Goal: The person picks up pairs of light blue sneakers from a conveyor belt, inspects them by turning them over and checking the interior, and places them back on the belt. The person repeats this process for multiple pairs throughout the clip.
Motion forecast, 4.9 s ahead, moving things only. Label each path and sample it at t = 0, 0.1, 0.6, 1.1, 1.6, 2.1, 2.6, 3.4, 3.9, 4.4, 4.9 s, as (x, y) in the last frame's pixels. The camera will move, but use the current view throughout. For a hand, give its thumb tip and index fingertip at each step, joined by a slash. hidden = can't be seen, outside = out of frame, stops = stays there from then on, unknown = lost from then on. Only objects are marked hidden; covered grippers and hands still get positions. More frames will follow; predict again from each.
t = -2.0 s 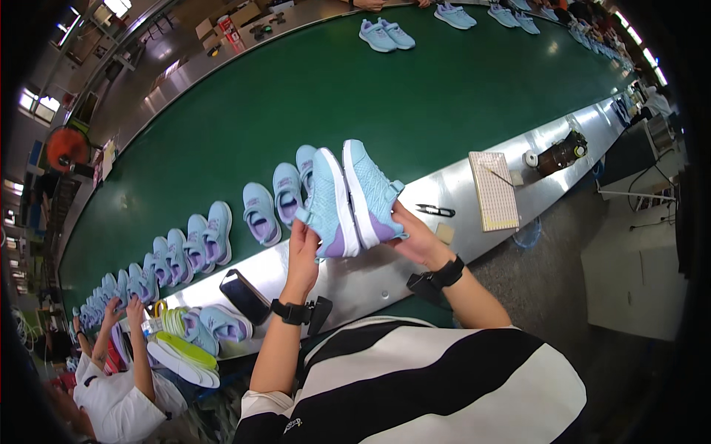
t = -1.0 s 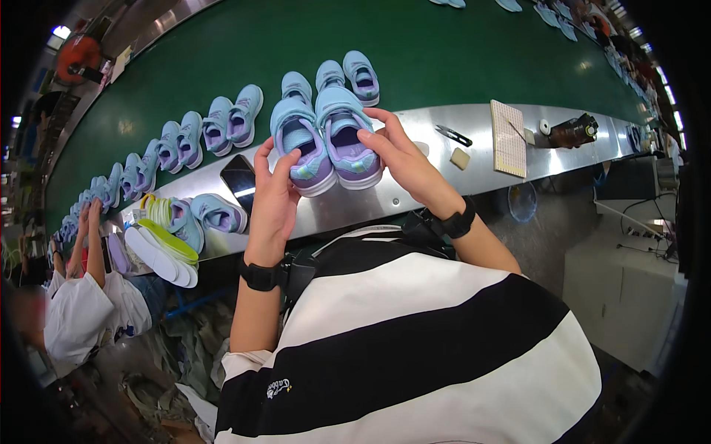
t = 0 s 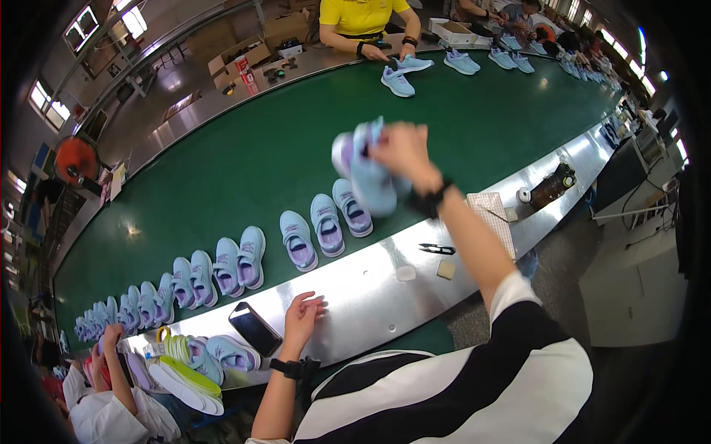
light blue sneaker: (375, 155) (396, 102) (377, 87) (377, 87) (377, 87) (377, 87) (377, 87) (377, 87) (377, 87) hidden hidden
light blue sneaker: (362, 175) (369, 106) (336, 93) (336, 93) (336, 93) (336, 93) (336, 93) (336, 93) (336, 93) hidden hidden
light blue sneaker: (298, 240) (298, 240) (297, 233) (301, 297) (252, 343) (281, 322) (301, 314) (332, 94) stops
light blue sneaker: (327, 224) (327, 224) (329, 221) (338, 283) (305, 316) (315, 315) (333, 314) (268, 86) stops
light blue sneaker: (352, 208) (352, 208) (354, 205) (221, 271) stops
light blue sneaker: (228, 266) (228, 266) (228, 266) (228, 266) (228, 266) (228, 266) (228, 266) (235, 252) (265, 267) (224, 330) (225, 343)
light blue sneaker: (251, 256) (251, 256) (251, 256) (251, 256) (251, 256) (251, 256) (251, 256) (263, 250) (302, 255) (264, 318) (262, 330)
left hand: (315, 304)/(314, 292) (320, 284)/(319, 273) (326, 235)/(318, 226) (293, 314)/(295, 293) (274, 358)/(238, 344) (267, 329)/(269, 314) (278, 328)/(287, 318) (258, 266)/(249, 253) (253, 279)/(259, 276) (253, 363)/(213, 346) (212, 349)/(208, 328)
right hand: (366, 152)/(379, 148) (375, 72)/(393, 68) (361, 214)/(365, 198) (363, 301)/(345, 277) (347, 332)/(344, 299) (324, 321)/(333, 285) (325, 324)/(321, 321) (321, 201)/(328, 180) (320, 265)/(311, 254) (308, 341)/(290, 305) (265, 332)/(281, 295)

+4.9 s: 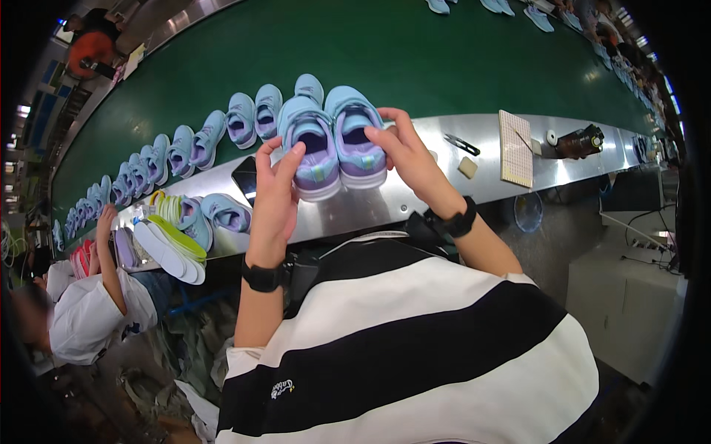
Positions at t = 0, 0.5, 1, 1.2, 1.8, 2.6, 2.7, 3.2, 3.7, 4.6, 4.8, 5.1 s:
light blue sneaker: (309, 90) (309, 90) (309, 90) (309, 90) (320, 95) (248, 94) stops
light blue sneaker: (308, 147) (334, 171) (363, 120) (387, 63) outside stops
light blue sneaker: (357, 135) (365, 164) (358, 156) (367, 79) outside stops
light blue sneaker: (241, 119) (241, 119) (241, 119) (241, 119) (248, 106) (292, 145) (286, 150) (253, 146) (255, 155) (289, 137) (312, 52) outside
light blue sneaker: (268, 111) (268, 111) (268, 111) (268, 111) (279, 102) (336, 132) (335, 138) (308, 122) (299, 138) (309, 155) (295, 71) outside
left hand: (297, 146)/(283, 137) (319, 188)/(322, 181) (292, 189)/(301, 188) (301, 195)/(306, 194) (280, 112)/(268, 102) (272, 166)/(284, 152) (264, 175)/(286, 158) (276, 201)/(244, 158) (264, 176)/(237, 153) (279, 194)/(273, 173) (254, 197)/(255, 188) (221, 162)/(220, 151)
right hand: (365, 132)/(375, 113) (371, 179)/(368, 153) (360, 154)/(367, 143) (380, 70)/(387, 71) (331, 97)/(349, 82) (354, 154)/(344, 143) (352, 159)/(343, 146) (359, 180)/(351, 122) (326, 159)/(346, 113) (326, 160)/(325, 157) (323, 74)/(332, 69) outside

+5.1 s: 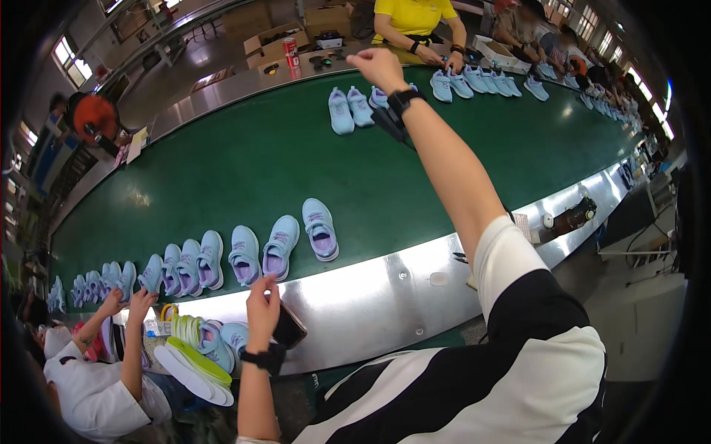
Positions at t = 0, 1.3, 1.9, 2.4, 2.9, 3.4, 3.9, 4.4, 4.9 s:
light blue sneaker: (320, 229) (320, 229) (320, 229) (320, 229) (320, 229) (271, 260) (367, 314) stops
light blue sneaker: (244, 254) (315, 320) (326, 319) (341, 302) (333, 116) (347, 127) stops
light blue sneaker: (280, 246) (370, 295) (363, 297) (371, 296) (312, 132) (327, 134) stops
light blue sneaker: (211, 259) (211, 259) (211, 259) (211, 259) (211, 259) (242, 254) (340, 336) (322, 328) (306, 342)
left hand: (274, 286)/(271, 275) (323, 345)/(307, 321) (315, 320)/(298, 296) (320, 310)/(329, 304) (262, 282)/(242, 271) (267, 260)/(256, 247) (345, 342)/(325, 326) (309, 336)/(308, 315) (314, 354)/(276, 327)
right hand: (348, 60)/(359, 61) (396, 323)/(390, 290) (375, 298)/(374, 267) (363, 315)/(363, 312) (318, 103)/(331, 96) (365, 297)/(364, 286) (381, 321)/(380, 293) (383, 319)/(369, 301) (388, 337)/(384, 303)

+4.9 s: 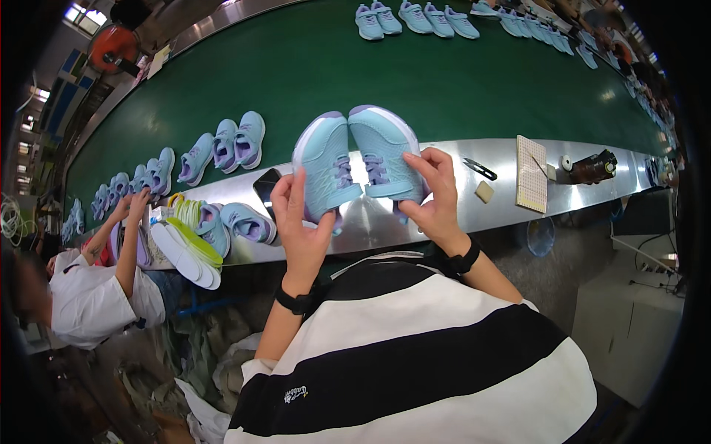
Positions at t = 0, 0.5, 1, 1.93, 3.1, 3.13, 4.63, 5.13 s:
light blue sneaker: (387, 155) (383, 174) (371, 177) (319, 101) (346, 35) stops
light blue sneaker: (327, 166) (316, 185) (307, 190) (320, 78) (368, 34) stops
light blue sneaker: (250, 139) (250, 139) (250, 139) (250, 139) (371, 187) (374, 185) (342, 172) (339, 183)
light blue sneaker: (226, 145) (226, 145) (226, 145) (226, 145) (339, 201) (338, 198) (303, 183) (306, 200)
left hand: (329, 211)/(297, 168) (306, 211)/(305, 185) (292, 211)/(304, 192) (278, 193)/(274, 182) (338, 226)/(327, 213) (333, 224)/(325, 210) (302, 211)/(287, 190) (316, 235)/(294, 211)
right hand: (406, 199)/(406, 154) (399, 198)/(396, 153) (394, 196)/(389, 157) (336, 100)/(345, 93) (387, 208)/(388, 185) (389, 206)/(387, 184) (360, 194)/(362, 149) (369, 223)/(352, 182)

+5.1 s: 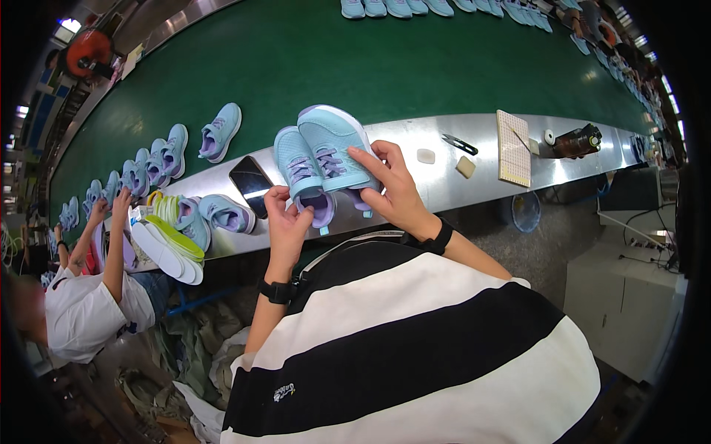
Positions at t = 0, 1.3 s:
light blue sneaker: (339, 152) (339, 230)
light blue sneaker: (302, 175) (335, 170)
left hand: (313, 210)/(289, 188) (334, 224)/(324, 187)
right hand: (367, 192)/(350, 152) (458, 172)/(470, 167)

